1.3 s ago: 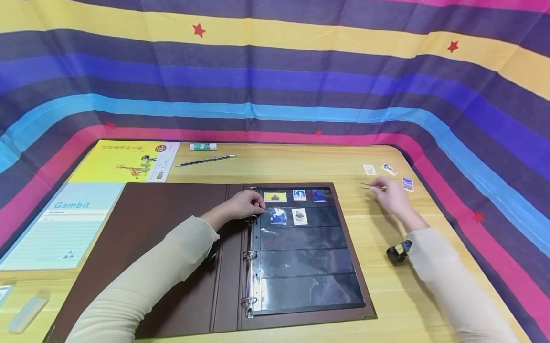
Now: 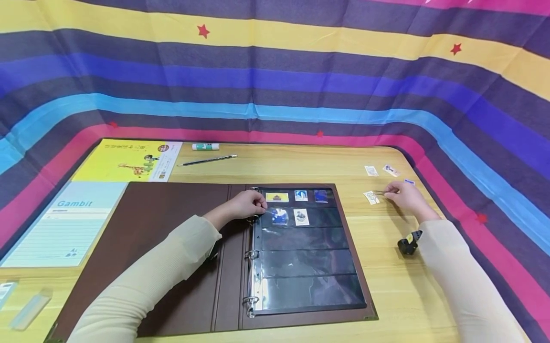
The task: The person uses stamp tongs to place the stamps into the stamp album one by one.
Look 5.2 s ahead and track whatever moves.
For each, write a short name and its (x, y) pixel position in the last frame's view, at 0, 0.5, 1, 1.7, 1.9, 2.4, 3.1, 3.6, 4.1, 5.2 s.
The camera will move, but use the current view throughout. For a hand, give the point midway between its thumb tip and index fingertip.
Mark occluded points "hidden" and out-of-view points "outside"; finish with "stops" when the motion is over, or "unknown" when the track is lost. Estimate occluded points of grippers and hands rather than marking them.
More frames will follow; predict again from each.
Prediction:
metal stamp tongs: (381, 192) (378, 193) (366, 189) (326, 193) (328, 198) (328, 201) (330, 200) (373, 175) (380, 177) (386, 193)
white stamp with thin tree-like drawing: (371, 197) (371, 200) (354, 195) (316, 201) (318, 205) (320, 213) stops
pale cream stamp: (371, 171) (371, 171) (371, 171) (371, 171) (371, 171) (371, 171) (371, 171) (371, 171) (371, 171) (369, 189)
right hand: (388, 194) (385, 194) (372, 189) (331, 195) (332, 199) (334, 203) (335, 200) (379, 177) (385, 179) (393, 196)

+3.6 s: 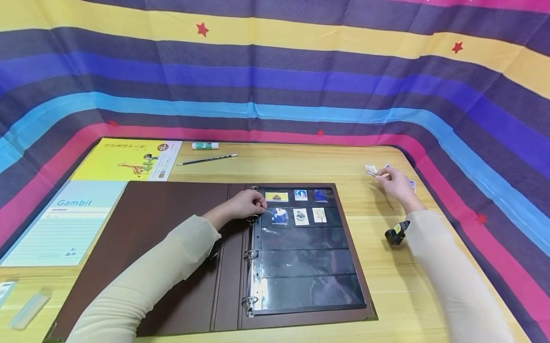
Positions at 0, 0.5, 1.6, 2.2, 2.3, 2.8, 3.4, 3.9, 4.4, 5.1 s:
metal stamp tongs: (374, 174) (380, 177) (386, 193) (380, 196) (380, 195) (368, 189) (310, 209) (298, 212) (295, 226) (288, 228)
pale cream stamp: (371, 170) (372, 170) (369, 189) (367, 193) (365, 194) (351, 190) (294, 216) (284, 220) (280, 232) (274, 238)
left hand: (262, 211) (262, 211) (262, 212) (262, 212) (262, 212) (264, 205) (267, 233) (265, 231) stops
right hand: (379, 176) (386, 179) (393, 196) (389, 199) (388, 199) (374, 192) (316, 211) (302, 213) (299, 224) (292, 226)

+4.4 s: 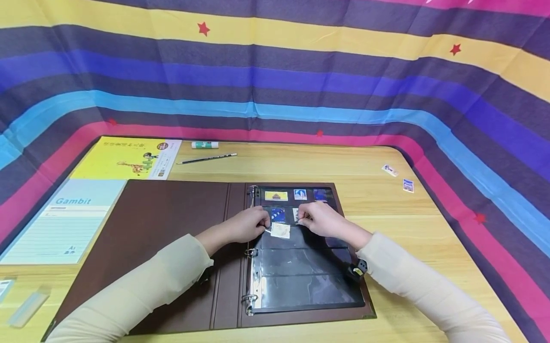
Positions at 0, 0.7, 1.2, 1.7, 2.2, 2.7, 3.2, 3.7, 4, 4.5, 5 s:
metal stamp tongs: (295, 225) (288, 227) (329, 206) (417, 187) (411, 195) (403, 194) (401, 193) (396, 192) (365, 189) (310, 202) (304, 223)
blue stamp with white border: (408, 186) (408, 186) (408, 186) (408, 186) (408, 186) (391, 194) (391, 194) (382, 196) (354, 196) (299, 210) (295, 232)
right hand: (298, 223) (292, 225) (333, 209) (417, 189) (418, 198) (407, 199) (412, 198) (403, 195) (373, 192) (316, 204) (310, 224)

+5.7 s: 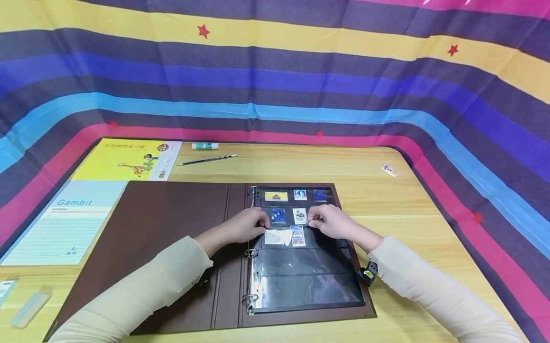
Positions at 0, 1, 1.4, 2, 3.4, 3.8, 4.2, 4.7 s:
metal stamp tongs: (306, 225) (400, 177) (400, 177) (393, 191) (390, 189) (349, 191) (325, 205) (329, 221)
white stamp with colorful figure: (389, 171) (389, 171) (389, 171) (381, 181) (376, 195) (337, 199) (316, 215) (318, 232)
right hand: (310, 225) (406, 180) (409, 182) (401, 194) (400, 193) (358, 193) (334, 208) (337, 224)

